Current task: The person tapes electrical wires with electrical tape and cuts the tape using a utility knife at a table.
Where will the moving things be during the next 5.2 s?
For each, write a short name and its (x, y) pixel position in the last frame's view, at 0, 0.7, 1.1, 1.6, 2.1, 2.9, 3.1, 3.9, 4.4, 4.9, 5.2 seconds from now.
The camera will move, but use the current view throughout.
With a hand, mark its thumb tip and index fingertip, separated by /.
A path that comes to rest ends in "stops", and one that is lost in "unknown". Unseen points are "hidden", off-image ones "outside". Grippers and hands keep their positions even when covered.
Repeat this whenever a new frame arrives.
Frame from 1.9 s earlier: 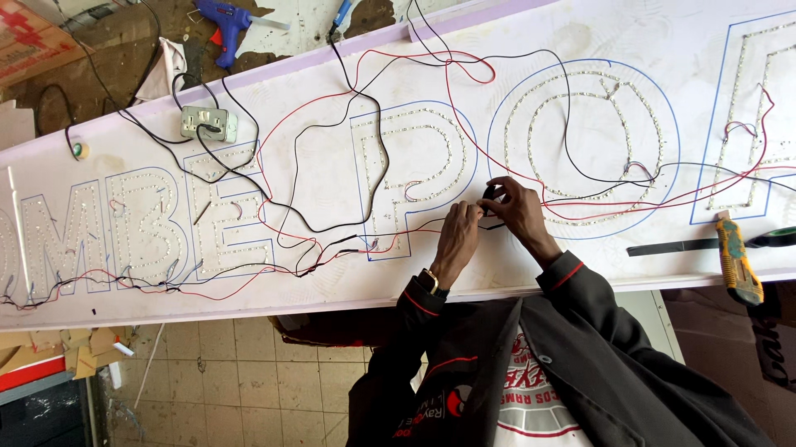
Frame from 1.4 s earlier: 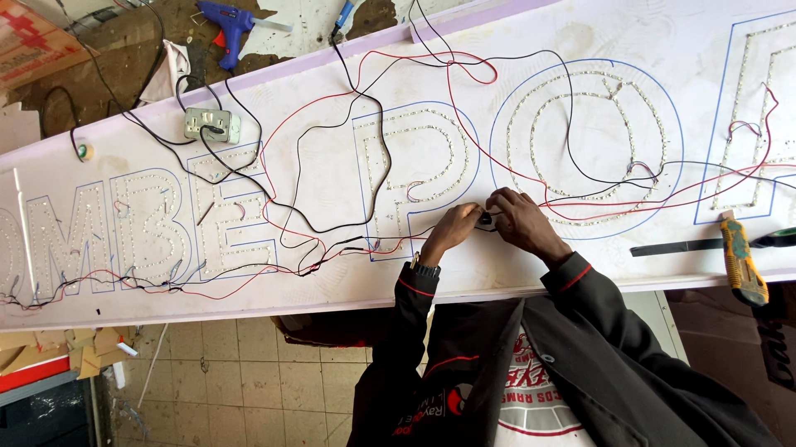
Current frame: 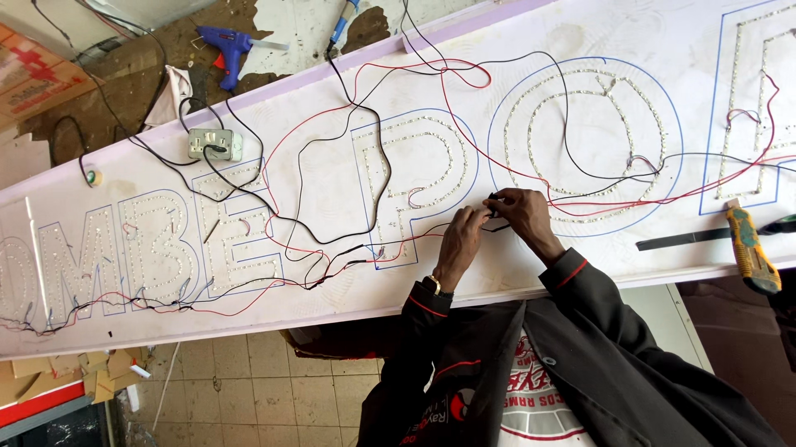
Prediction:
short piece of black electrical tape: (493, 201) (492, 226) (490, 225) (494, 216) (494, 205) (494, 207) (494, 208) (490, 207) (493, 224) (494, 221) (492, 214)
right hand: (484, 203)/(491, 202) (489, 199)/(488, 190) (500, 225)/(492, 217) (492, 209)/(495, 205) (489, 203)/(495, 203) (492, 200)/(497, 198) (491, 202)/(494, 200) (488, 207)/(491, 202) (508, 227)/(492, 210) (497, 221)/(497, 218) (490, 210)/(493, 211)

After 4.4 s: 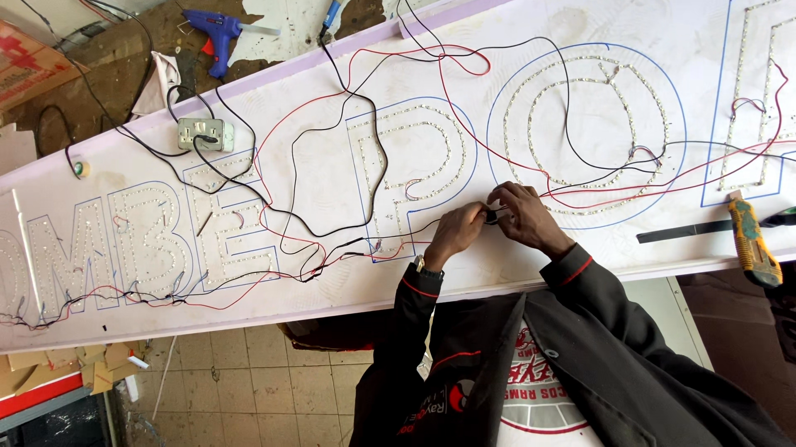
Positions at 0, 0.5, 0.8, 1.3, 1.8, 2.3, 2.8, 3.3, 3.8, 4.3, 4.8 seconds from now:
short piece of black electrical tape: (491, 216) (492, 213) (490, 206) (488, 205) (490, 200) (491, 199) (490, 213) (489, 214) (492, 207) (494, 209) (487, 209)
right hand: (506, 220)/(490, 202) (495, 213)/(496, 210) (488, 202)/(491, 203) (486, 201)/(491, 203) (485, 199)/(491, 205) (487, 199)/(492, 198) (497, 212)/(492, 187) (492, 214)/(495, 210) (489, 201)/(495, 203) (499, 196)/(501, 194) (490, 209)/(492, 208)

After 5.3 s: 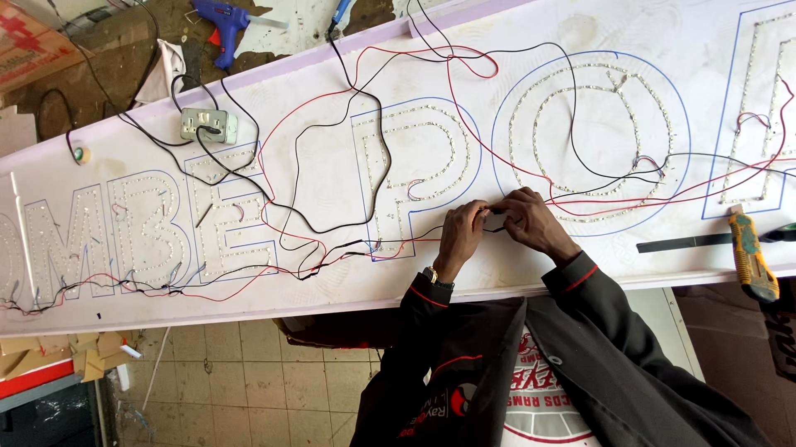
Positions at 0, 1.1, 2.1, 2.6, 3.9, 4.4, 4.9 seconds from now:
short piece of black electrical tape: (493, 210) (490, 210) (492, 210) (489, 212) (493, 211) (533, 209) (543, 208)
red and black electrical wires: (490, 216) (490, 217) (491, 216) (489, 217) (491, 216) (528, 212) (540, 211)
left hand: (487, 209)/(489, 208) (487, 213)/(491, 215) (487, 208)/(490, 219) (483, 209)/(487, 220) (487, 211)/(492, 214) (546, 215)/(540, 216) (650, 249)/(649, 243)
right hand: (504, 222)/(495, 211) (495, 215)/(498, 213) (500, 213)/(499, 206) (488, 214)/(490, 215) (496, 206)/(501, 217) (561, 253)/(561, 252) (662, 268)/(659, 263)

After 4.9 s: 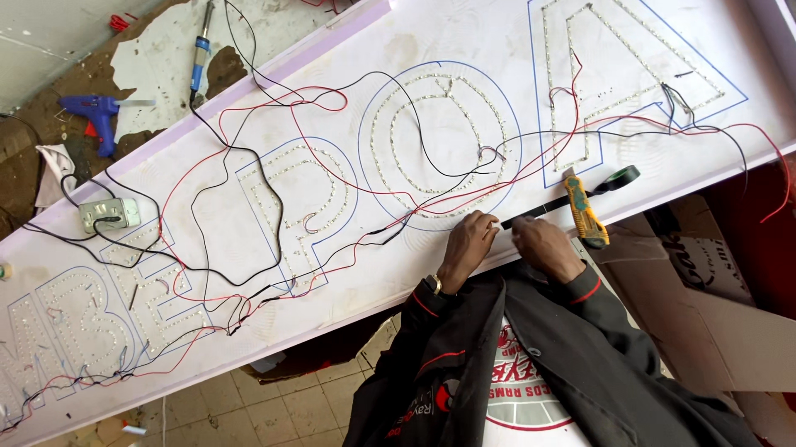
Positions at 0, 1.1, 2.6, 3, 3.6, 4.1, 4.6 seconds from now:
strip of black electrical tape: (532, 214) (536, 213) (551, 198) (664, 153) (696, 103) (688, 85) (667, 102)
left hand: (498, 229)/(497, 223) (512, 225)/(512, 228) (540, 182)/(539, 182) (641, 151)/(634, 150) (668, 113)/(664, 119) (652, 102)/(652, 98) (649, 98)/(658, 93)
right hand: (516, 240)/(516, 236) (524, 234)/(527, 224) (548, 191)/(552, 200) (672, 152)/(670, 153) (708, 99)/(690, 98) (700, 75)/(684, 75) (673, 102)/(668, 104)

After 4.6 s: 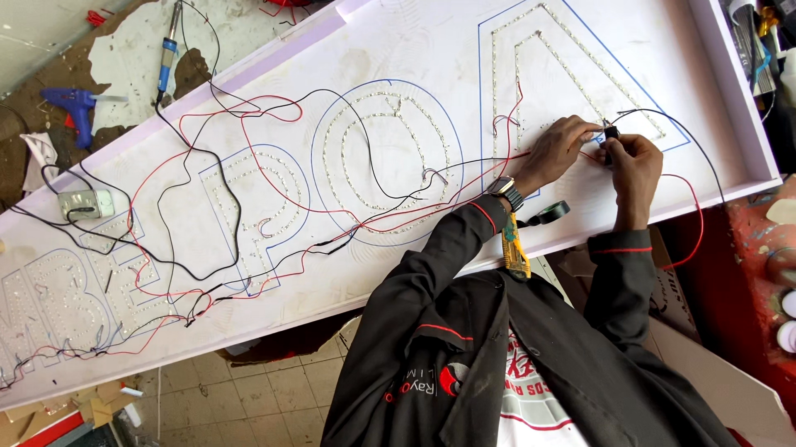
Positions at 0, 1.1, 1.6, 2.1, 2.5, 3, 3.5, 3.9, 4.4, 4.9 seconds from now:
strip of black electrical tape: (611, 138) (601, 137) (601, 140) (603, 151) (600, 155) (598, 147) (612, 142) (611, 138) (610, 150) (602, 160)
left hand: (590, 134)/(601, 129) (596, 132)/(603, 127) (595, 135)/(601, 131) (595, 138)/(599, 133) (595, 139)/(600, 136) (589, 152)/(594, 145) (603, 153)/(606, 145) (604, 154)/(612, 148) (602, 150)/(606, 150) (598, 151)/(603, 153)
right hand: (608, 142)/(604, 144) (598, 140)/(601, 133) (594, 144)/(600, 152) (612, 149)/(612, 146) (603, 147)/(598, 137) (603, 138)/(608, 132) (614, 135)/(616, 134) (611, 126)/(617, 123) (626, 155)/(616, 141) (600, 162)/(606, 153)

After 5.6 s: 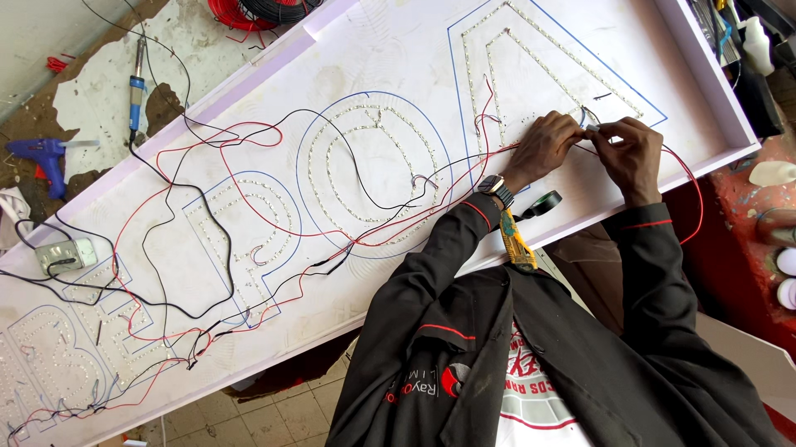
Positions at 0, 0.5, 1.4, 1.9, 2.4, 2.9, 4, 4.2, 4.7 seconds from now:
left hand: (580, 138)/(581, 137) (586, 142)/(593, 131) (581, 132)/(587, 132) (579, 136)/(588, 136) (592, 141)/(584, 138) (588, 140)/(595, 133) (585, 133)/(597, 133) (584, 135)/(598, 134) (589, 136)/(587, 137)

